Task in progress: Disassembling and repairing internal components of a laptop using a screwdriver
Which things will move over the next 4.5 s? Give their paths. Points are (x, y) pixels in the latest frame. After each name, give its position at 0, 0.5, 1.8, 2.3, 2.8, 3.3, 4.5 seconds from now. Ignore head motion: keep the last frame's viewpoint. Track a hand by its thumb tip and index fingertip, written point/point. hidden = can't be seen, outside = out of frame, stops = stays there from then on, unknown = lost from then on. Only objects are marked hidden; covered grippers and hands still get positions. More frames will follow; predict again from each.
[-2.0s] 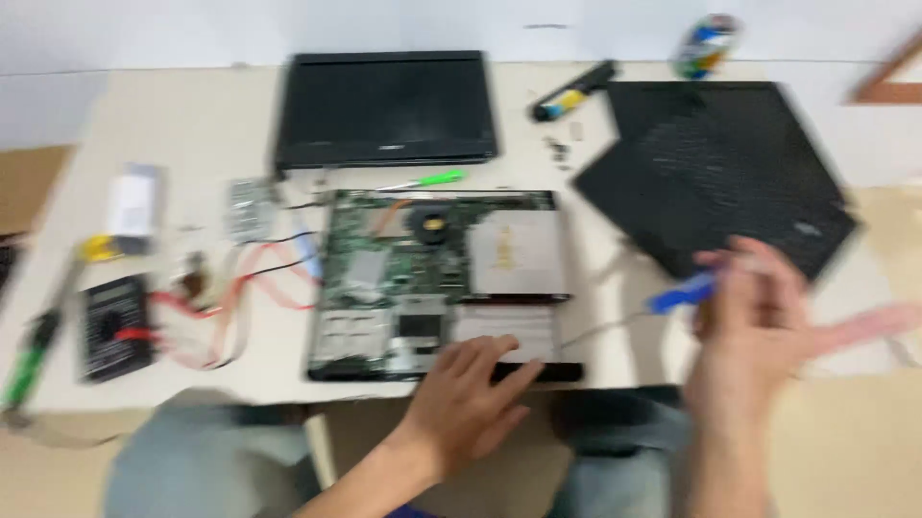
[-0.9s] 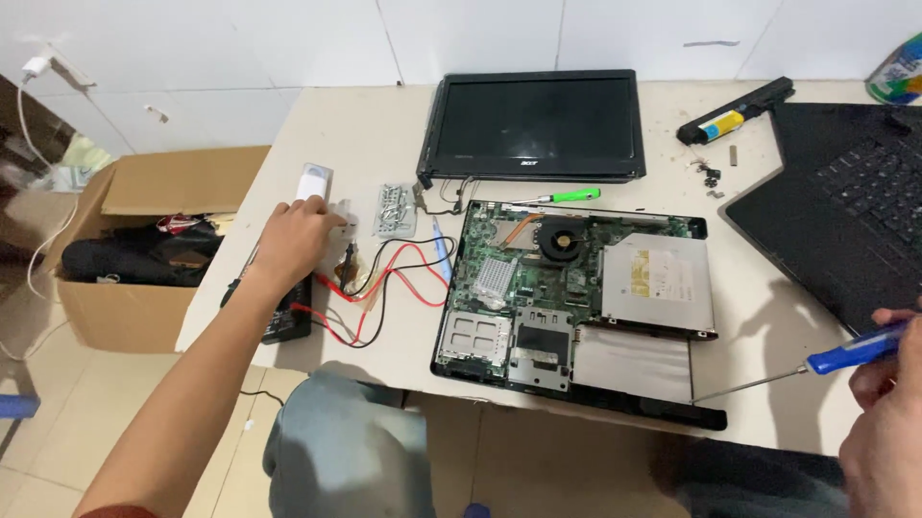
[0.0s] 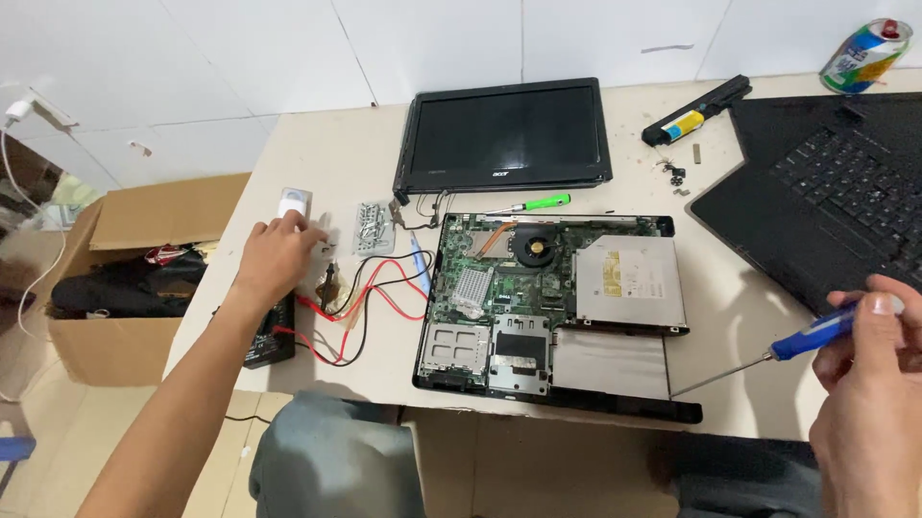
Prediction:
blue-handled screwdriver: (789, 347) (790, 352) (798, 356) (792, 352) (783, 349) (782, 344) (612, 341)
left hand: (302, 245)/(321, 238) (310, 249)/(315, 251) (311, 246)/(314, 240) (315, 246)/(323, 239) (319, 249)/(326, 242) (322, 242)/(321, 236) (469, 335)/(471, 319)
right hand: (882, 297)/(878, 282) (879, 300)/(883, 285) (888, 305)/(883, 291) (881, 298)/(880, 287) (869, 298)/(866, 282) (870, 291)/(865, 276) (704, 344)/(689, 337)

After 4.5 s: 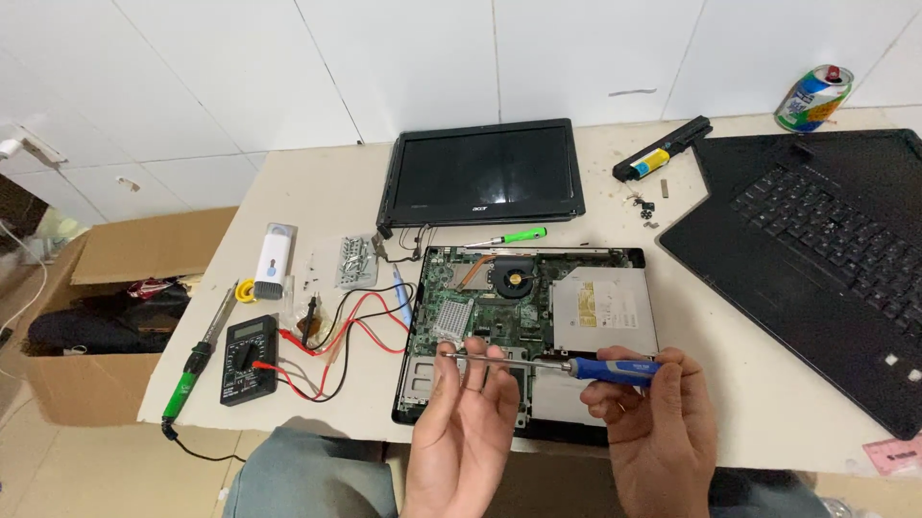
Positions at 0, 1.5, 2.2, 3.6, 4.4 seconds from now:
blue-handled screwdriver: (583, 368) (581, 372) (830, 400) (728, 391) (709, 387)
left hand: (445, 365)/(447, 348) (446, 377)/(453, 358) (610, 433)/(627, 423) (630, 426)/(639, 418) (705, 399)/(724, 398)
right hand: (669, 370)/(655, 364) (658, 372)/(646, 365) outside (755, 357)/(757, 338) (733, 383)/(714, 359)

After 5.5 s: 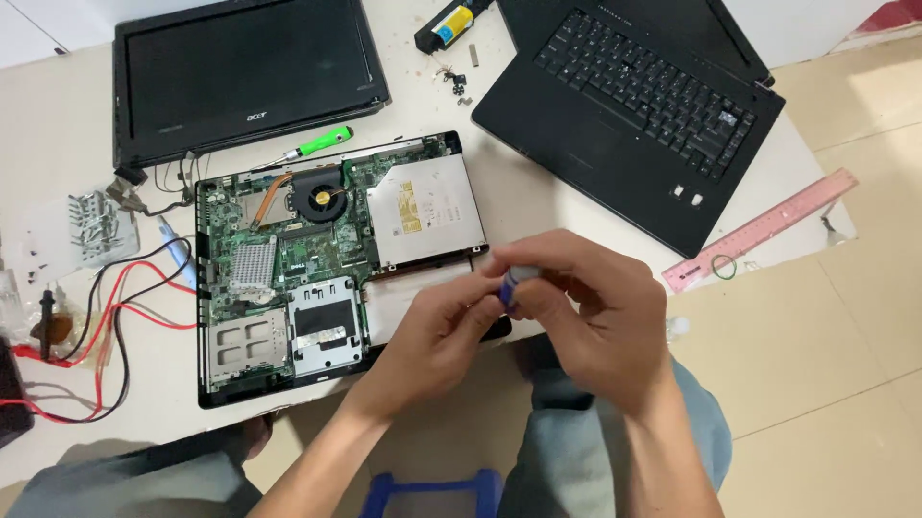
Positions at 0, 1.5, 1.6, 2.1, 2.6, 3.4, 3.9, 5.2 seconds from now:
blue-handled screwdriver: (513, 288) (516, 274) (514, 274) (511, 283) (513, 282) (516, 296) (507, 308) (512, 295)
left hand: (499, 300)/(520, 312) (510, 294)/(508, 281) (506, 301)/(514, 279) (506, 305)/(516, 279) (510, 304)/(516, 282) (506, 327)/(477, 221) (496, 325)/(479, 248) (519, 318)/(475, 237)
right hand: (524, 276)/(500, 255) (478, 286)/(525, 251) (521, 292)/(512, 235) (515, 302)/(514, 249) (506, 299)/(502, 229) (479, 316)/(517, 283) (526, 308)/(486, 282) (507, 296)/(518, 243)

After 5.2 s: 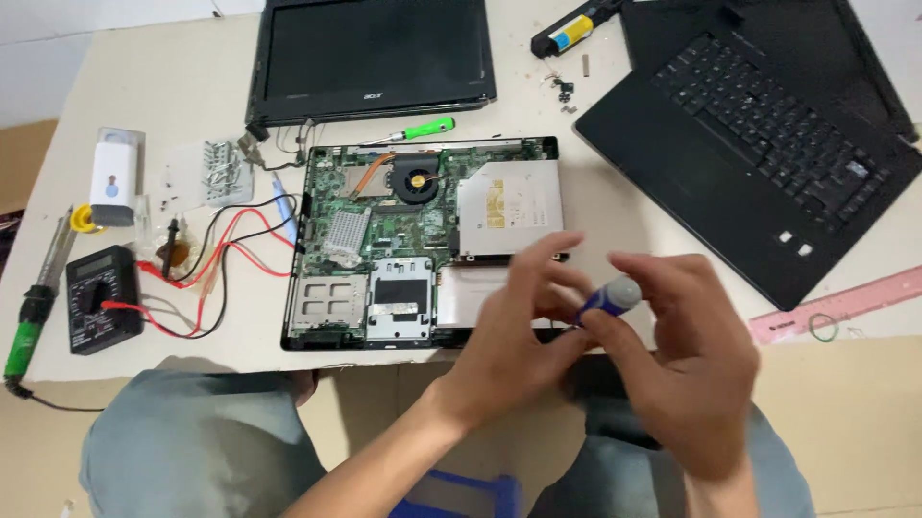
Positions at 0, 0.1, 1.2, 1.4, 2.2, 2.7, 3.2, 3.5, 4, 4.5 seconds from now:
blue-handled screwdriver: (602, 305) (607, 301) (920, 259) (903, 260) (600, 247) (592, 243) (597, 233) (584, 220) (580, 198) (566, 159)
black laptop keyboard top cover: (746, 151) (746, 151) (777, 129) (705, 142) (422, 253) (425, 247) (426, 249) (432, 250) stops
left hand: (603, 330)/(576, 242) (590, 326)/(574, 255) (609, 68)/(607, 79) (506, 121)/(481, 144) (280, 316)/(270, 308) (286, 311)/(277, 301) (297, 273)/(269, 235) (357, 205)/(326, 162) (374, 207)/(332, 164) (416, 226)/(355, 158)
right hand: (597, 305)/(620, 255) (586, 310)/(595, 279) (879, 234)/(902, 259) (856, 228)/(859, 238) (567, 249)/(575, 244) (564, 240)/(572, 236) (568, 227)/(575, 237) (564, 206)/(574, 235) (566, 193)/(585, 213) (537, 152)/(579, 171)

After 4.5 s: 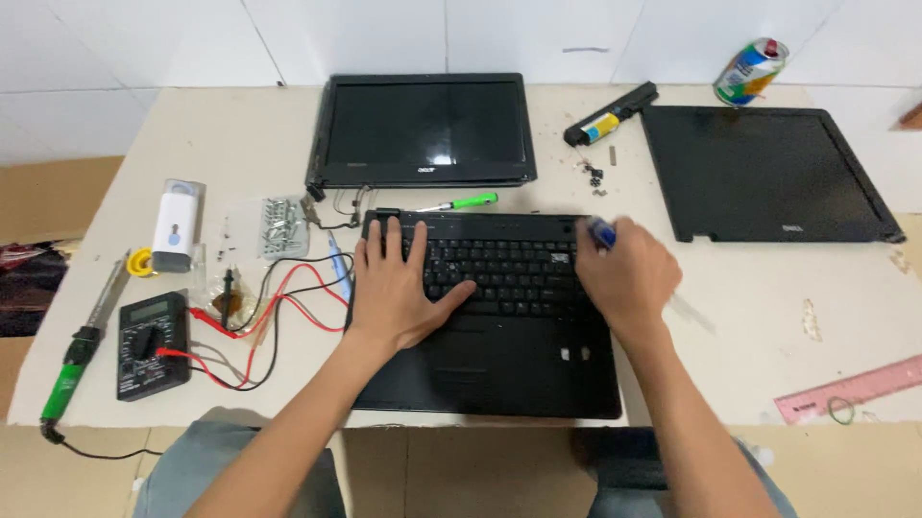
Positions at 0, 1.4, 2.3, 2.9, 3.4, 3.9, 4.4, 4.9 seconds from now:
blue-handled screwdriver: (606, 237) (510, 382) (645, 240) (622, 221) (611, 215) (618, 211) (628, 215) (621, 225)
left hand: (473, 290)/(418, 225) (441, 278)/(417, 226) (382, 259)/(367, 239) (385, 210)/(366, 221) (378, 186)/(360, 207) (386, 206)/(389, 218) (370, 219)/(391, 236) (364, 299)/(366, 301)
right hand: (580, 229)/(617, 248) (483, 346)/(515, 370) (613, 234)/(613, 257) (584, 220)/(605, 240) (571, 208)/(588, 234) (575, 201)/(619, 224) (593, 207)/(631, 229) (594, 227)/(614, 257)

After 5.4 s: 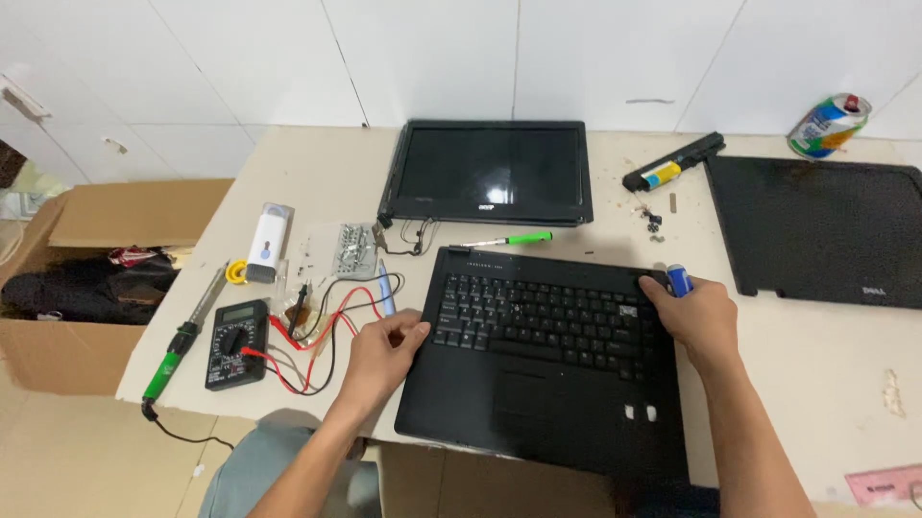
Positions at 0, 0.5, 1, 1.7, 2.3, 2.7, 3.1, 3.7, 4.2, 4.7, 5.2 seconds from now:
blue-handled screwdriver: (678, 283) (703, 408) (664, 402) (577, 425) (572, 423) (561, 424) (577, 405) (663, 312) (633, 313) (541, 328) (513, 333)
left hand: (423, 328)/(420, 324) (451, 380)/(440, 336) (501, 423)/(484, 342) (506, 441)/(497, 350) (555, 306)/(553, 259) (561, 305)/(552, 269) (475, 320)/(482, 288) (292, 266)/(301, 270) (400, 259)/(425, 265) (439, 262)/(444, 264) (422, 260)/(427, 259)
right hand: (646, 282)/(667, 303) (652, 416)/(681, 425) (622, 413)/(664, 364) (551, 444)/(555, 373) (552, 448)/(557, 371) (551, 451)/(555, 375) (541, 415)/(556, 374) (620, 290)/(612, 290) (697, 271)/(633, 296) (541, 329)/(541, 321) (514, 338)/(518, 320)

